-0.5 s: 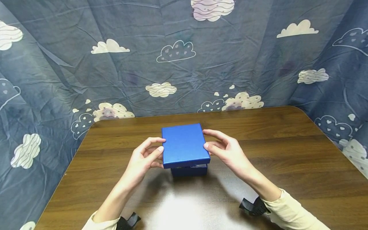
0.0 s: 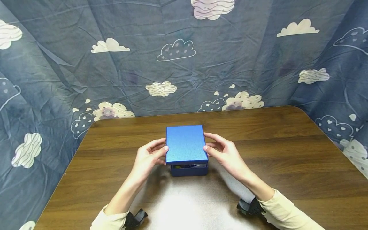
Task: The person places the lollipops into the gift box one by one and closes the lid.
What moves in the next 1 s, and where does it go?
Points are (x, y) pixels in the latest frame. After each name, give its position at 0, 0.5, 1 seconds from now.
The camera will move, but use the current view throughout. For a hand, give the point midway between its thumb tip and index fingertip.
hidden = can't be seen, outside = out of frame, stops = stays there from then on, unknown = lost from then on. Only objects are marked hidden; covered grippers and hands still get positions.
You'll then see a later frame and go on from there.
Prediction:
left hand: (173, 143) (176, 148) (177, 150)

